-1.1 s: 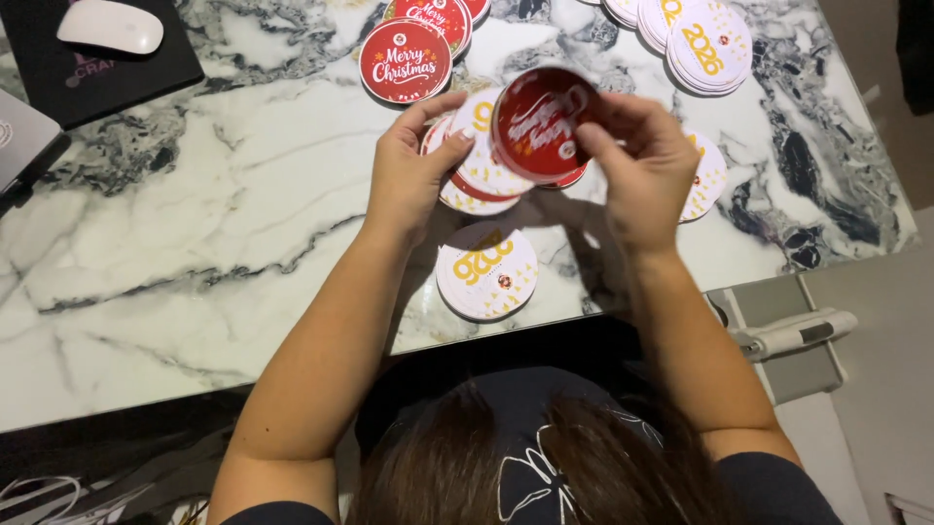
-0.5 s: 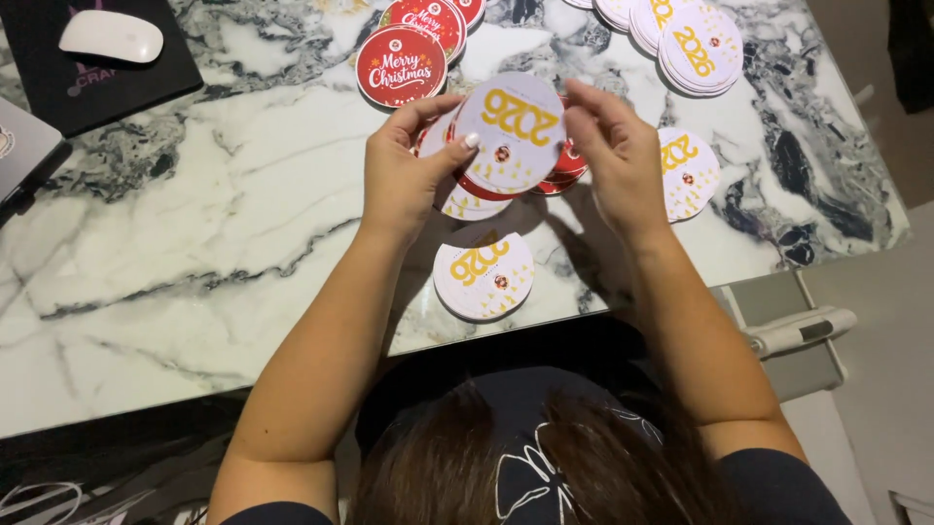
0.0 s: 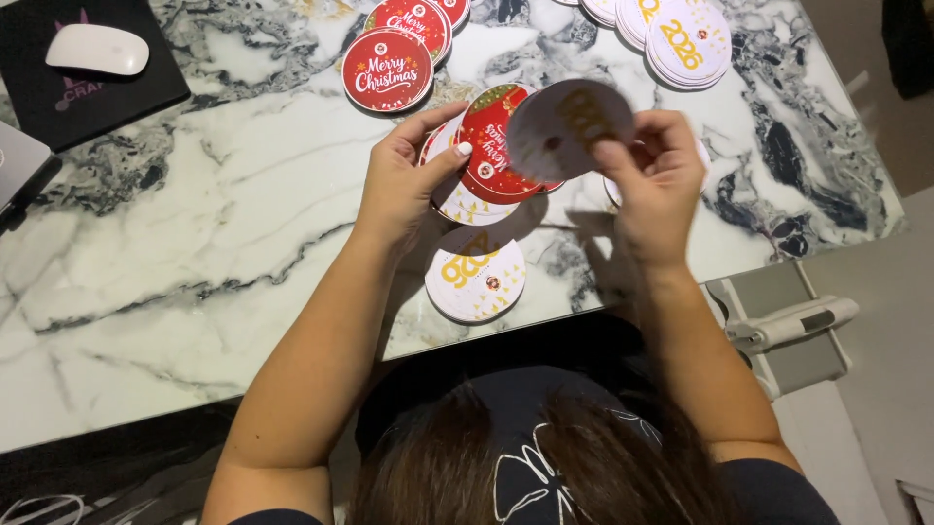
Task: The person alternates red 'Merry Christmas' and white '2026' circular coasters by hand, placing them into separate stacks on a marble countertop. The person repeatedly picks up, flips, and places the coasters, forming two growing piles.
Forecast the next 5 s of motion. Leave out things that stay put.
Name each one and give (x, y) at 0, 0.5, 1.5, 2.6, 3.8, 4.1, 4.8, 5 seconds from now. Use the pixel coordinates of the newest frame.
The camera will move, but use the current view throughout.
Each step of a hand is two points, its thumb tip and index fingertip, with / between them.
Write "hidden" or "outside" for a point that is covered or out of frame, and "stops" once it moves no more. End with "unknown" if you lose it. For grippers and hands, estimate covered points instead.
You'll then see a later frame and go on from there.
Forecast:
white 2026 coaster: (569, 130) (655, 157) (655, 157) (655, 157) hidden hidden hidden hidden
red Christmas coaster with green trim: (498, 143) (522, 159) (538, 182) (538, 182) hidden hidden hidden hidden
white 2026 coaster: hidden hidden (515, 137) (523, 172) (685, 166) stops
stack of mixed round coasters: (474, 276) (474, 276) (474, 276) (474, 276) (474, 276) (466, 290) (538, 138) (560, 111)
white 2026 coaster: hidden hidden hidden hidden hidden hidden (547, 151) (574, 120)
left hand: (471, 148)/(462, 102) (485, 160)/(477, 121) (443, 128)/(443, 89) (467, 144)/(456, 126) (509, 280)/(454, 184) (484, 369)/(424, 293) (526, 189)/(529, 180) (551, 160)/(538, 155)
right hand: (601, 140)/(630, 129) (652, 135)/(681, 98) (523, 149)/(545, 138) (545, 178)/(558, 156) (546, 133)/(588, 53) (478, 327)/(476, 209) (565, 144)/(595, 106) (586, 124)/(603, 116)

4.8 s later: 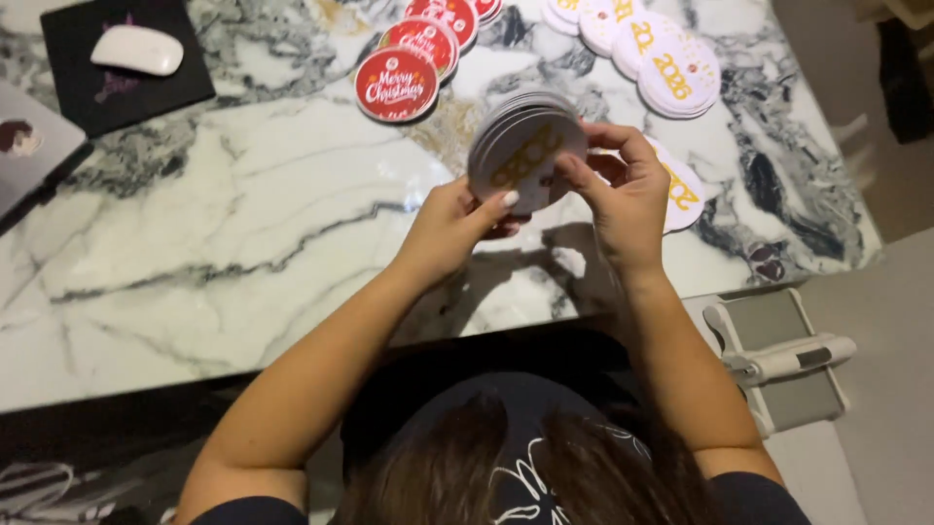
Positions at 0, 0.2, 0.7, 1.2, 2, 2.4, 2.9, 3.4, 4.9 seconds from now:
stack of mixed round coasters: (527, 152) (550, 130) (520, 134) (511, 132) (482, 117) (466, 114) (450, 104) (410, 82) (460, 107)
white 2026 coaster: (531, 162) (561, 138) (549, 146) (553, 153) (652, 186) (662, 179) (662, 179) (662, 179) hidden
red Christmas coaster with green trim: hidden hidden hidden hidden (541, 134) (533, 130) (537, 138) (535, 163) (569, 121)
white 2026 coaster: hidden hidden hidden hidden hidden hidden (502, 84) (466, 85) (650, 175)
left hand: (513, 197)/(517, 190) (539, 174)/(529, 169) (512, 155)/(501, 152) (516, 158)/(501, 155) (510, 164)/(500, 144) (511, 157)/(487, 146) (486, 134)/(474, 140) (449, 114)/(432, 113) (504, 138)/(479, 137)
right hand: (550, 158)/(580, 126) (574, 142)/(590, 136) (570, 149)/(597, 109) (574, 163)/(604, 135) (690, 186)/(712, 147) (555, 159)/(591, 113) (556, 145)/(590, 120) (544, 169)/(574, 129) (525, 177)/(548, 149)

